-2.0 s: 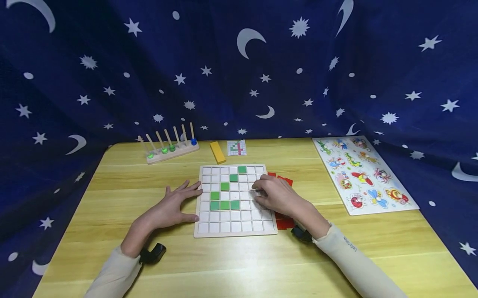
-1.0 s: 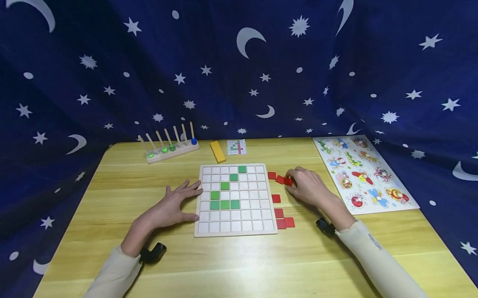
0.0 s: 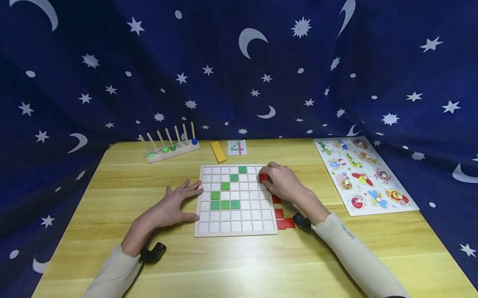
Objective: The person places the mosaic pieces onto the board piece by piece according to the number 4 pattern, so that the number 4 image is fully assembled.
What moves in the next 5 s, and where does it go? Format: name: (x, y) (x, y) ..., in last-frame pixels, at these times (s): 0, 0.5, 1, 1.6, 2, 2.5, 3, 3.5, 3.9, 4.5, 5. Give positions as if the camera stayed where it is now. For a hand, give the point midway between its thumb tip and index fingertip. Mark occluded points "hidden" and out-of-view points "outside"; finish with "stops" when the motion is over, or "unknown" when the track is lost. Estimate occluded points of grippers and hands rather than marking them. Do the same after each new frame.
red square mosaic tile: (263, 177) (246, 177) stops
red square mosaic tile: (281, 179) (281, 179) (281, 179) (280, 178) (280, 177) (280, 178) (276, 178) (261, 181) (251, 184) (244, 185) (243, 186)
right hand: (267, 179) (251, 179) (248, 180) (267, 176) (282, 178) (287, 182) (283, 181) (267, 184) (258, 186) (250, 188) (250, 187)

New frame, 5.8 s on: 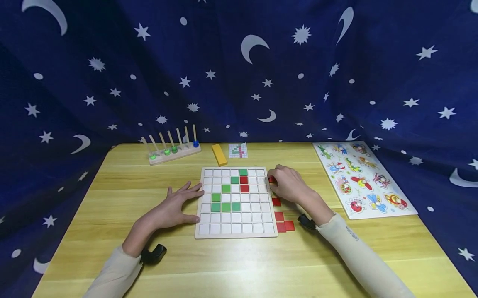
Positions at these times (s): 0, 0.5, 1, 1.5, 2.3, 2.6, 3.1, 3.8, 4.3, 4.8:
red square mosaic tile: (272, 179) (272, 179) (273, 175) (252, 191) (244, 197) stops
red square mosaic tile: (276, 202) (276, 202) (276, 202) (276, 202) (276, 202) (276, 202) (276, 202) (276, 200) (275, 197) (264, 201)
right hand: (276, 183) (279, 180) (278, 177) (258, 194) (251, 200) (262, 196) (279, 203) (283, 203) (280, 200) (269, 204)

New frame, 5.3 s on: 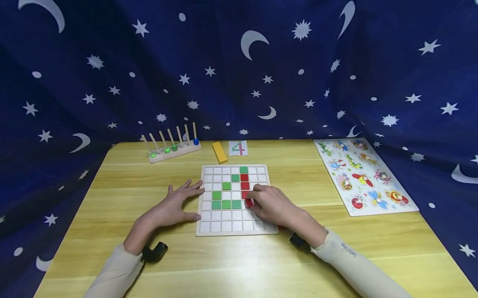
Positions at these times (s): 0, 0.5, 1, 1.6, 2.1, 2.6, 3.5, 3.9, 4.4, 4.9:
red square mosaic tile: (280, 214) (280, 214) (280, 214) (280, 214) (281, 210) (269, 211) (247, 213) stops
right hand: (255, 205) (251, 208) (267, 206) (284, 214) (284, 213) (273, 215) (252, 218) (255, 215) (256, 215) (281, 220)

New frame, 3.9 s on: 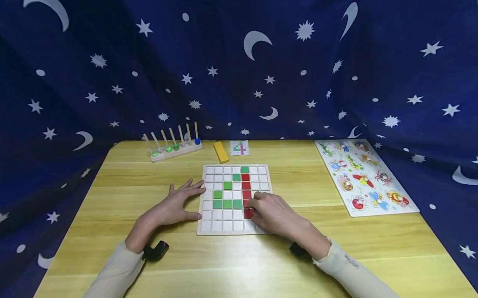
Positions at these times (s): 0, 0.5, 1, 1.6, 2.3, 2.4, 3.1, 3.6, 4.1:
red square mosaic tile: hidden hidden hidden (290, 221) (271, 221) (268, 223) (250, 224) stops
right hand: (256, 215) (257, 214) (282, 220) (297, 225) (277, 225) (274, 226) (256, 228) (256, 227) (280, 226)

